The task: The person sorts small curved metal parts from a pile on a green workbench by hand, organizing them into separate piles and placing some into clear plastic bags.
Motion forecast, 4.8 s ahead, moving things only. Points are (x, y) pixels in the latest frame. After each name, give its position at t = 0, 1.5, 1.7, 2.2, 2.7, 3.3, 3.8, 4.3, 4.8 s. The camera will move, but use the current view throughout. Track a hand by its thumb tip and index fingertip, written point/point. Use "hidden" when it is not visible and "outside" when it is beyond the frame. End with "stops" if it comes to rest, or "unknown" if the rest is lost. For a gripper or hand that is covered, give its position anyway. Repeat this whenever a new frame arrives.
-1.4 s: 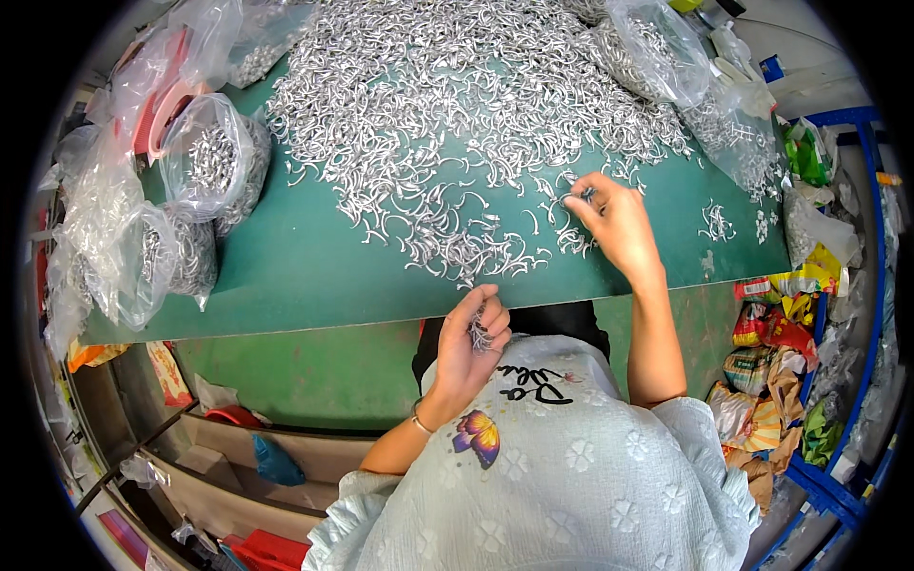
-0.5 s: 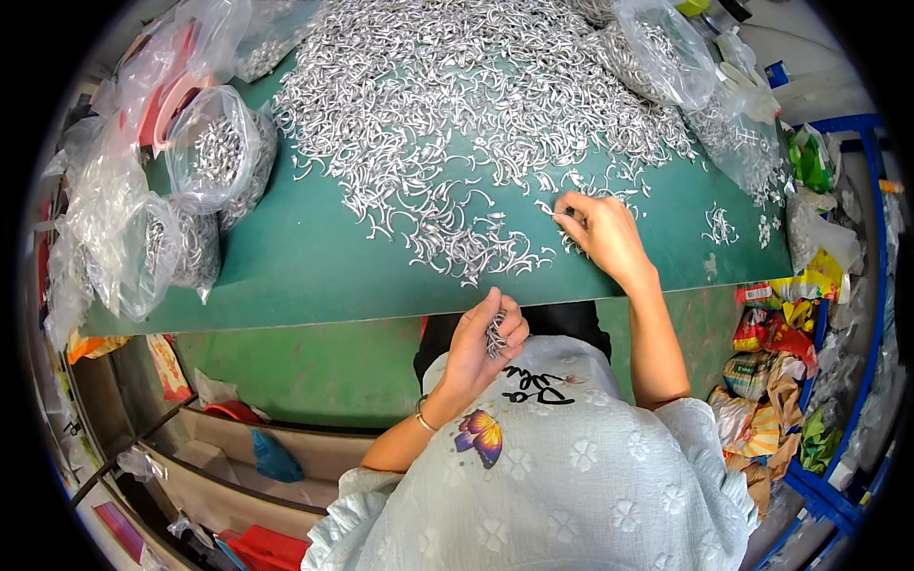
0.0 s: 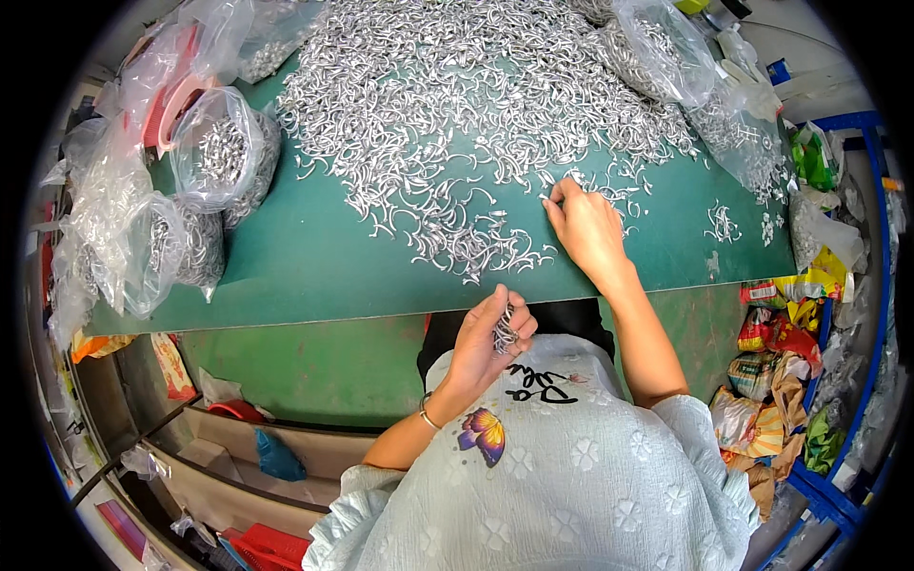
bunch of curved silver metal parts: (504, 330) (506, 339) (506, 338) (497, 319) (494, 324) (493, 314) (494, 334) (496, 337) (496, 320)
small handful of silver metal parts: hidden hidden hidden (553, 249) (534, 218) (538, 219) (540, 220) hidden hidden
left hand: (484, 290)/(515, 297) (502, 306)/(520, 319) (509, 307)/(525, 312) (484, 283)/(505, 287) (483, 284)/(505, 289) (476, 279)/(504, 276) (494, 297)/(514, 304) (501, 306)/(521, 304) (469, 284)/(509, 279)
right hand: (549, 210)/(564, 204) (530, 217)/(537, 212) (515, 218)/(523, 215) (516, 256)/(520, 250) (511, 219)/(519, 217) (497, 272)/(501, 265) (525, 232)/(534, 215) (506, 231)/(511, 226) (529, 249)/(521, 253)

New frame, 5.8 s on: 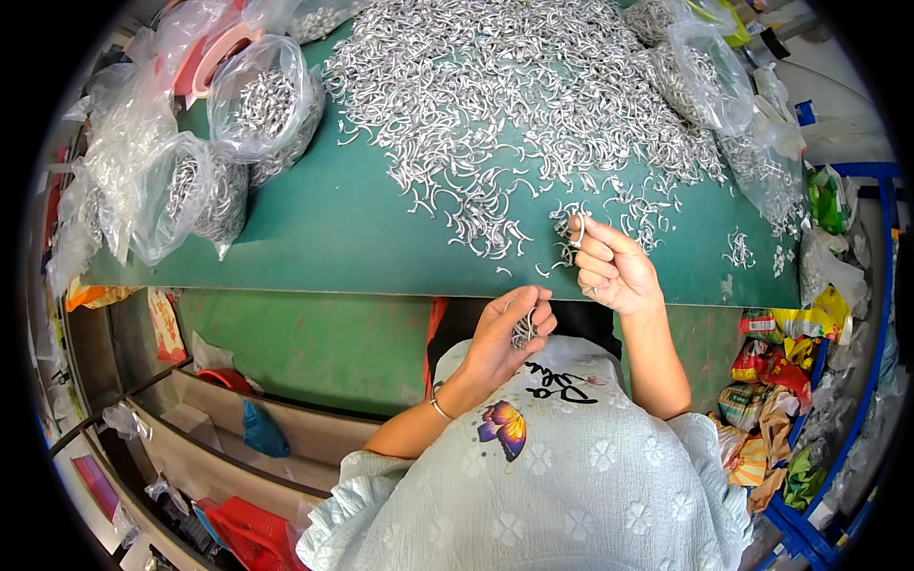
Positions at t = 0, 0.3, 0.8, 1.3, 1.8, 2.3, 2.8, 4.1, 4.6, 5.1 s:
small handful of silver metal parts: (577, 240) (590, 245) (589, 230) (587, 216) (591, 225) hidden hidden hidden hidden (612, 210)
right hand: (589, 217)/(579, 225) (597, 205)/(578, 217) (531, 223)/(540, 220) (554, 212)/(562, 212) (559, 223)/(555, 230) (510, 210)/(523, 208) (525, 214)/(536, 207) (561, 192)/(566, 190) (568, 198)/(575, 195) (593, 207)/(595, 204)

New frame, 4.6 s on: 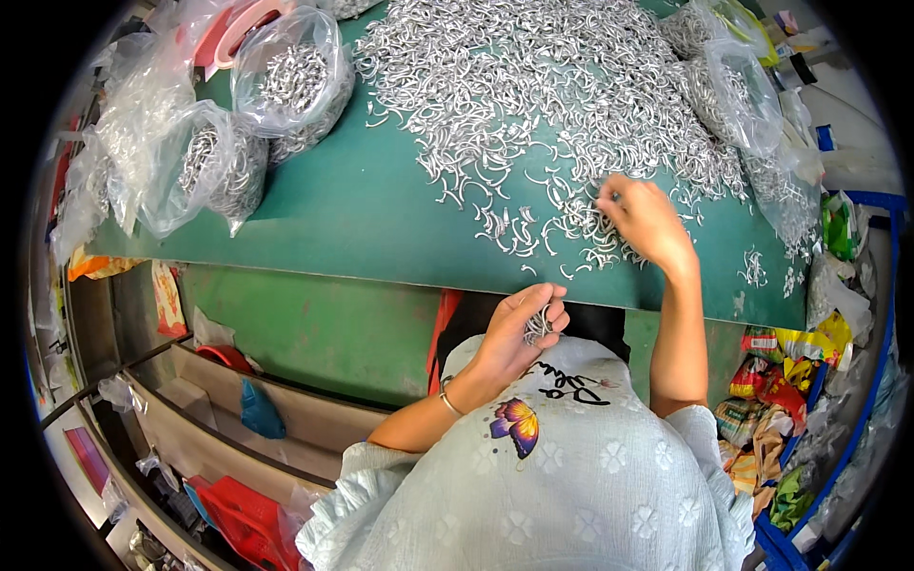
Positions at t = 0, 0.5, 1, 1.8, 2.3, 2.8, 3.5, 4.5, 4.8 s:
bunch of curved silver metal parts: (537, 324) (543, 323) (546, 326) (561, 293) (554, 316) (554, 325) (550, 322) (564, 325) (560, 324)
small handful of silver metal parts: hidden (638, 218) (628, 232) (607, 260) hidden hidden hidden hidden hidden
left hand: (546, 286)/(563, 294) (546, 285)/(570, 291) (548, 286)/(568, 303) (537, 255)/(578, 254) (557, 274)/(575, 290) (558, 279)/(575, 305) (552, 278)/(569, 302) (569, 286)/(583, 302) (564, 283)/(578, 299)
right hand: (596, 201)/(603, 200) (620, 213)/(622, 210) (600, 201)/(603, 196) (579, 255)/(572, 258) (631, 208)/(629, 207) (602, 235)/(603, 226) (614, 231)/(622, 236) (605, 243)/(619, 239) (607, 239)/(617, 239)

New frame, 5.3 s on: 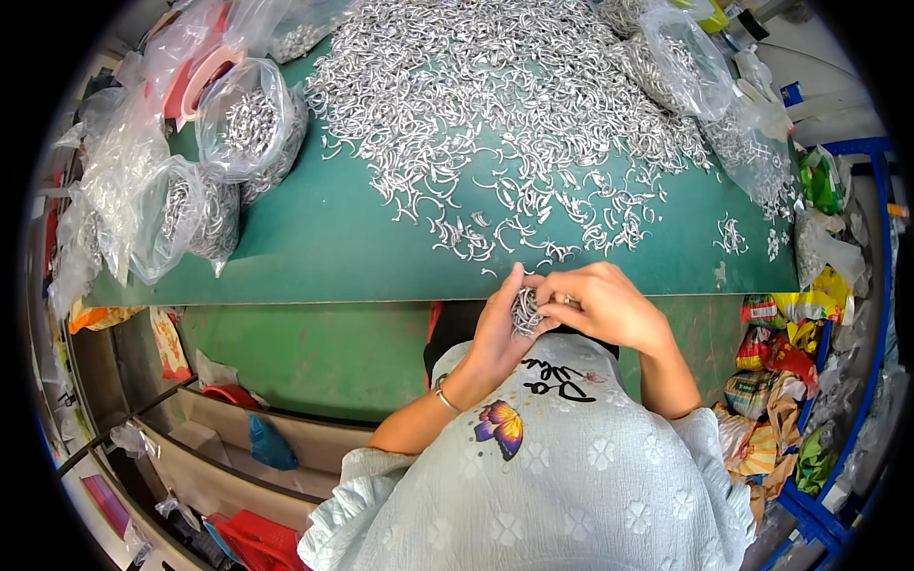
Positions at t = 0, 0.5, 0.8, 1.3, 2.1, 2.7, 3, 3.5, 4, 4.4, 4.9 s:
left hand: (510, 267)/(545, 281) (522, 281)/(547, 303) (517, 281)/(539, 304) (514, 286)/(538, 295) (528, 292)/(546, 296) (512, 284)/(535, 286) (495, 274)/(529, 270) (492, 275)/(527, 269) (500, 285)/(524, 282) stops
right hand: (546, 304)/(549, 296) (546, 237)/(556, 234) (531, 255)/(537, 243) (555, 244)/(563, 239) (547, 241)/(550, 229) (552, 246)/(555, 242) (551, 247)/(552, 245) (550, 266)/(547, 258) (527, 234)/(537, 230) (524, 227)/(538, 225) (505, 246)/(522, 240)

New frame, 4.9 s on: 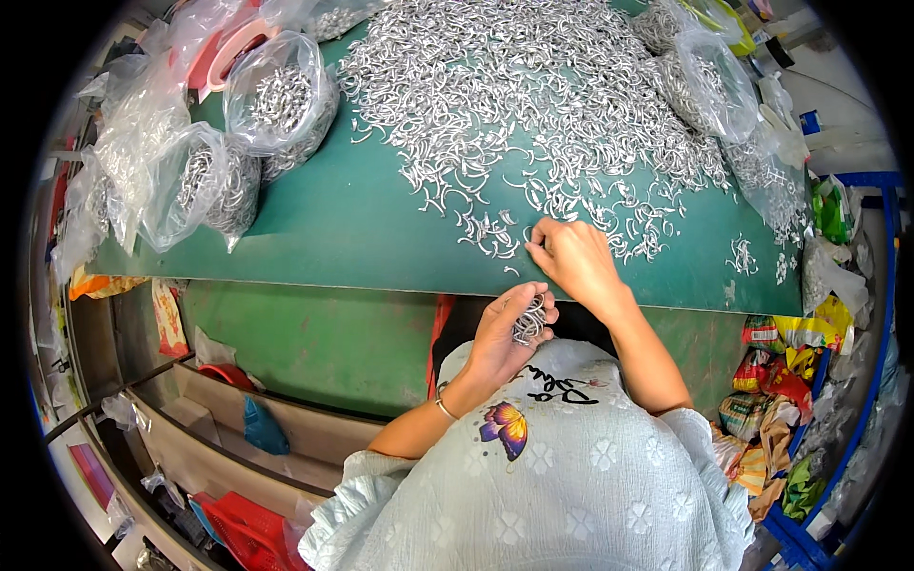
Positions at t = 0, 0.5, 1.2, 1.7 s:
left hand: (518, 284)/(543, 286) (521, 285)/(537, 287) (511, 277)/(536, 282) (514, 287)/(530, 301)
right hand: (527, 246)/(544, 241) (503, 236)/(509, 225) (541, 259)/(536, 262) (534, 253)/(534, 238)

